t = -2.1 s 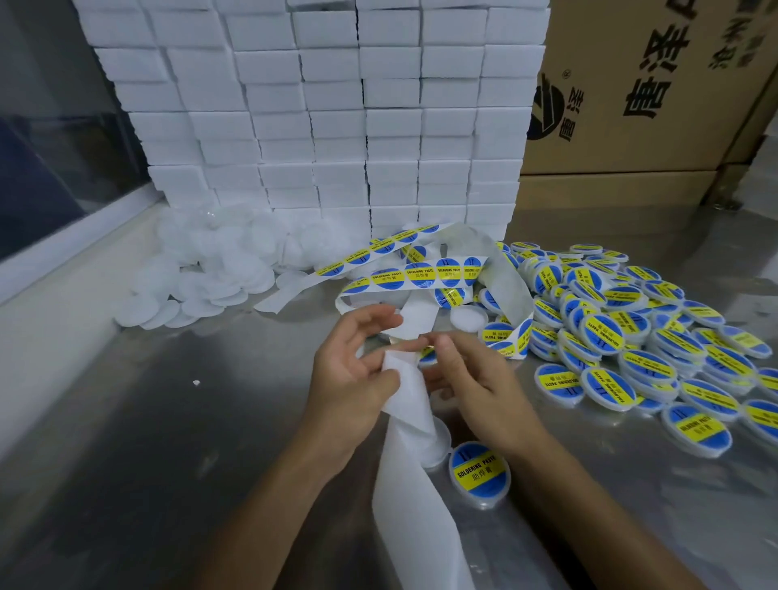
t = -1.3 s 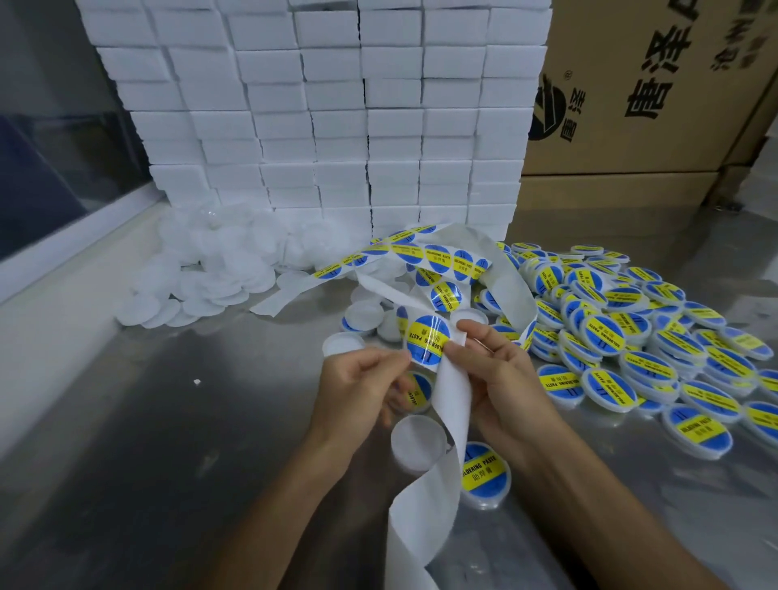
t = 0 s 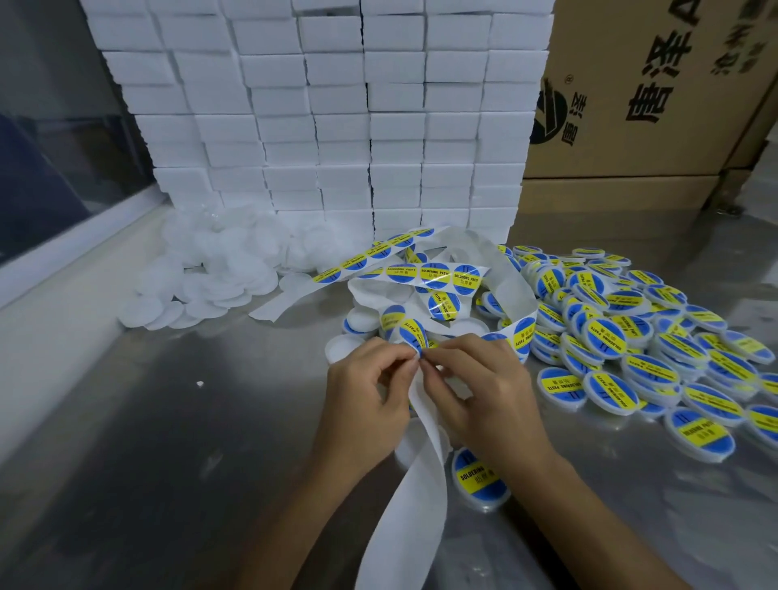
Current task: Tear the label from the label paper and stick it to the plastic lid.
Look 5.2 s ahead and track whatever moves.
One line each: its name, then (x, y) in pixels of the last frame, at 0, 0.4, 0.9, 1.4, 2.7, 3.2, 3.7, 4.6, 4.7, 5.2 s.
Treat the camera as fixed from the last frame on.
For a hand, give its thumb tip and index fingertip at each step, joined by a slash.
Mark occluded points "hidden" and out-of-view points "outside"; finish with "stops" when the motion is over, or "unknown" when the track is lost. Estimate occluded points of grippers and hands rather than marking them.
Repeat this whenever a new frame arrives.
long label paper strip: (419, 377) (417, 365) (383, 417) stops
round blue and yellow label: (412, 336) (454, 336) (458, 318) (454, 310) (454, 315) (448, 320) (451, 311) (420, 339) stops
round white plastic lid: hidden hidden hidden hidden (249, 295) (363, 302) (396, 332) (416, 339) stops
left hand: (410, 356)/(416, 355) (402, 359)/(410, 363) (276, 345)/(275, 370) (179, 319)/(142, 306) (264, 282)/(258, 283) (352, 321)/(350, 309) (382, 346)/(379, 332) (403, 352)/(398, 336) stops
right hand: (427, 359)/(426, 353) (474, 340)/(473, 343) (478, 332)/(477, 324) (471, 327)/(481, 303) (468, 331)/(471, 329) (461, 334)/(462, 331) (469, 324)/(461, 329) (437, 345)/(436, 348) stops

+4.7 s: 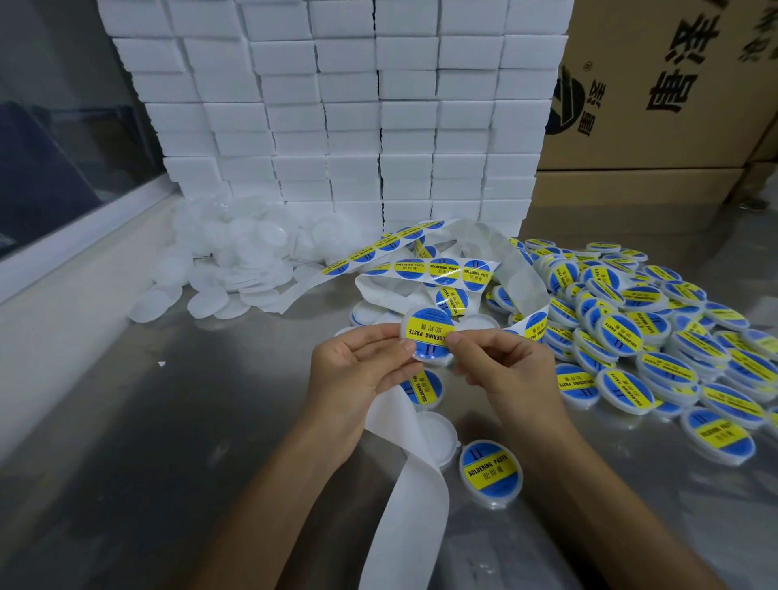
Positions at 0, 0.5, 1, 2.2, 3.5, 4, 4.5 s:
round blue and yellow label: (429, 332) (431, 336) (439, 335) (453, 355) (428, 344) (442, 347) (443, 346)
round white plastic lid: (425, 332) (429, 336) (436, 335) (453, 357) (428, 345) (442, 348) (443, 347)
left hand: (415, 344)/(409, 330) (416, 347)/(410, 331) (429, 353)/(423, 333) (445, 373)/(453, 341) (406, 332)/(406, 328) (423, 348)/(424, 320) (419, 339)/(418, 329)
right hand: (448, 337)/(447, 339) (447, 343)/(447, 341) (446, 338)/(465, 330) (446, 336)/(467, 341) (431, 359)/(441, 325) (434, 356)/(449, 327) (423, 362)/(442, 321)

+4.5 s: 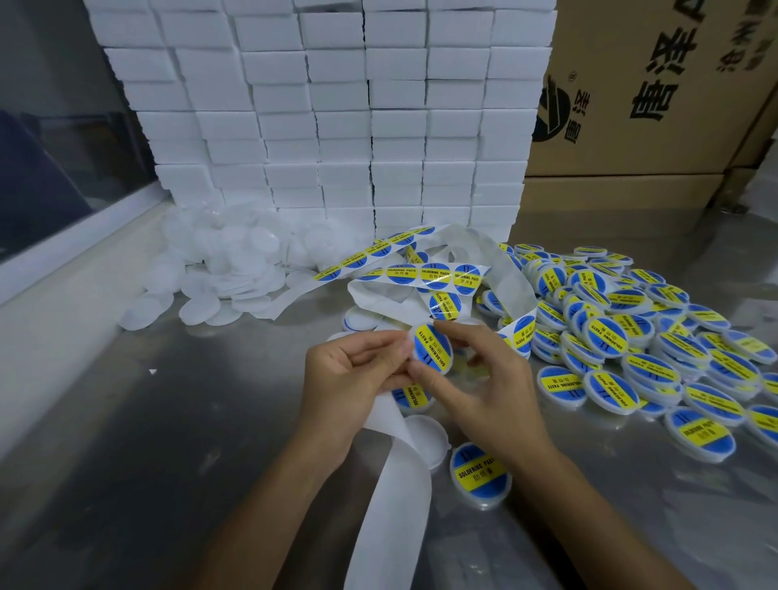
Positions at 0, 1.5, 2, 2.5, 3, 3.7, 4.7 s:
long label paper strip: (387, 416) (401, 361) (444, 387) (440, 379) (408, 383) (410, 381) (381, 370)
round blue and yellow label: (430, 349) (584, 316) stops
round white plastic lid: (430, 350) (584, 318) stops
round blue and yellow label: hidden hidden (417, 340) (422, 333) (404, 327) (410, 331) (455, 319)
left hand: (408, 343)/(407, 333) (386, 367)/(386, 334) (423, 365)/(435, 352) (414, 356)/(404, 346) (397, 364)/(390, 322) (410, 366)/(414, 354) (336, 330)/(319, 344)
right hand: (413, 366)/(431, 325) (450, 345)/(445, 339) (424, 346)/(421, 385) (437, 357)/(434, 328) (417, 369)/(415, 339) (422, 359)/(424, 359) (478, 325)/(472, 324)

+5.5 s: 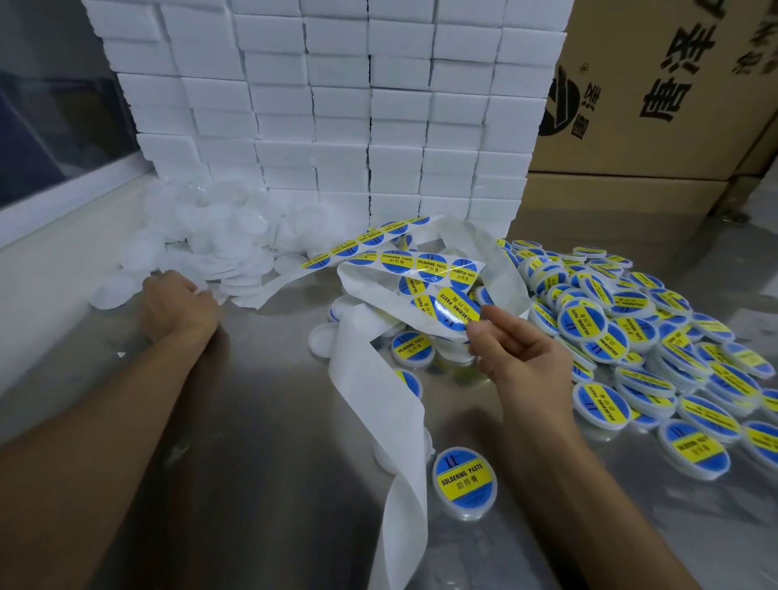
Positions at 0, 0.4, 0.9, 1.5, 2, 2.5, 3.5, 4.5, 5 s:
round blue and yellow label: (457, 309) (465, 309) (453, 312) (460, 283) (433, 317) (407, 349) (400, 354) (398, 350) (405, 357)
round white plastic lid: hidden (191, 298) (228, 302) (381, 327) (400, 349) (396, 351) (398, 355) (397, 352) (405, 358)
left hand: (202, 289)/(189, 290) (226, 290)/(207, 296) (233, 307)/(236, 299) (360, 344)/(354, 319) (381, 363)/(376, 345) (380, 366)/(377, 352) (386, 368)/(380, 353) (383, 370)/(384, 360) (383, 374)/(391, 359)
right hand: (470, 326)/(481, 306) (473, 322)/(482, 317) (462, 326)/(466, 323) (446, 326)/(468, 299) (416, 351)/(434, 320) (427, 350)/(426, 349) (418, 355)/(421, 352) (387, 360)/(401, 327) (424, 344)/(420, 337)

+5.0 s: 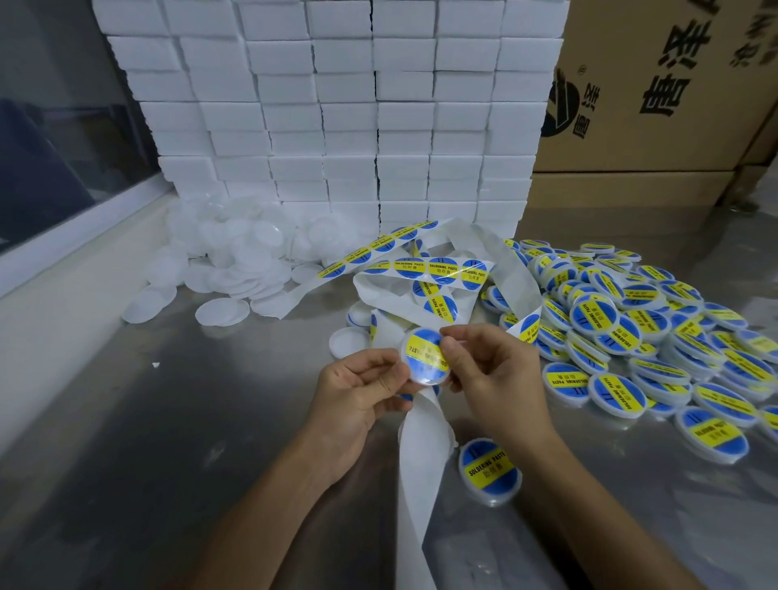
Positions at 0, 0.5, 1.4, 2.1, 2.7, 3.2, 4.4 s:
long label paper strip: (424, 408) (424, 408) (424, 408) (424, 408) (424, 408) (398, 365) (417, 381)
round blue and yellow label: (425, 355) (437, 374) (429, 374) (425, 365) (428, 359) (592, 324) (583, 318)
round white plastic lid: (425, 356) (437, 375) (429, 376) (425, 366) (428, 360) (592, 327) (583, 320)
left hand: (406, 372)/(412, 357) (417, 383)/(427, 357) (406, 366)/(424, 360) (412, 372)/(421, 358) (403, 360)/(417, 356) (394, 367)/(382, 347) (400, 360)/(399, 333)
right hand: (442, 343)/(439, 335) (441, 340)/(443, 357) (402, 397)/(424, 358) (445, 343)/(431, 342) (408, 380)/(421, 341) (571, 317)/(579, 312) (426, 359)/(421, 341)

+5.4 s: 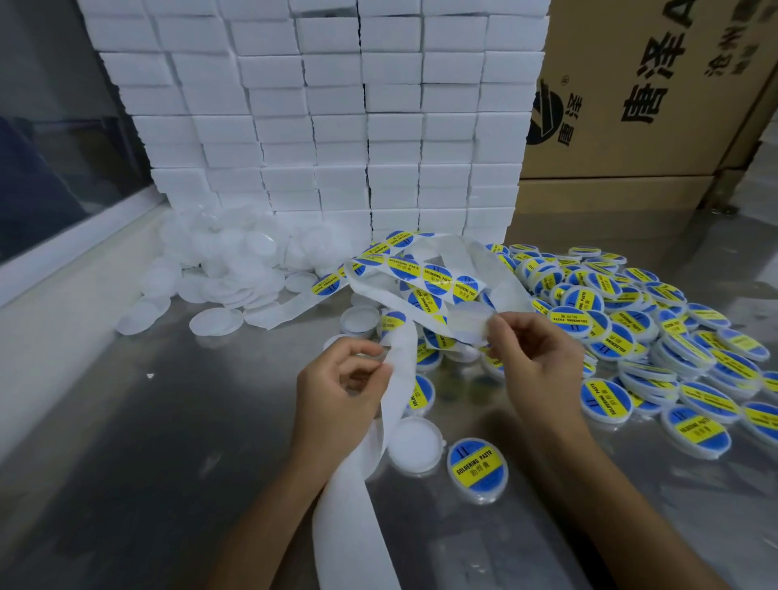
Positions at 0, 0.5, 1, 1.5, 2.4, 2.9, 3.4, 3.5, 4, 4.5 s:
long label paper strip: (399, 359) (400, 412) stops
round blue and yellow label: (470, 321) (452, 316) (454, 313) (454, 318) (432, 305) (437, 326) (409, 352) (408, 352) (409, 355) (415, 362)
round white plastic lid: (213, 321) (214, 320) (233, 325) (226, 327) (411, 343) (396, 346) (404, 353) (404, 353) (406, 356) (412, 362)
round white plastic lid: (222, 322) (226, 322) (236, 328) (228, 340) stops
left hand: (388, 365)/(382, 357) (246, 346)/(227, 321) (237, 337)/(238, 342) (227, 335)/(230, 337) (396, 357)/(386, 337) (379, 361)/(370, 346) (386, 366)/(379, 349) (387, 366)/(380, 349) (393, 369)/(384, 351) (404, 380)/(398, 352)
right hand: (495, 322)/(489, 322) (465, 335)/(468, 326) (465, 334)/(476, 316) (469, 329)/(471, 326) (427, 352)/(443, 320) (456, 331)/(453, 331) (426, 352)/(429, 349) (424, 352)/(427, 349) (425, 356)/(428, 352) (426, 352)/(449, 336)

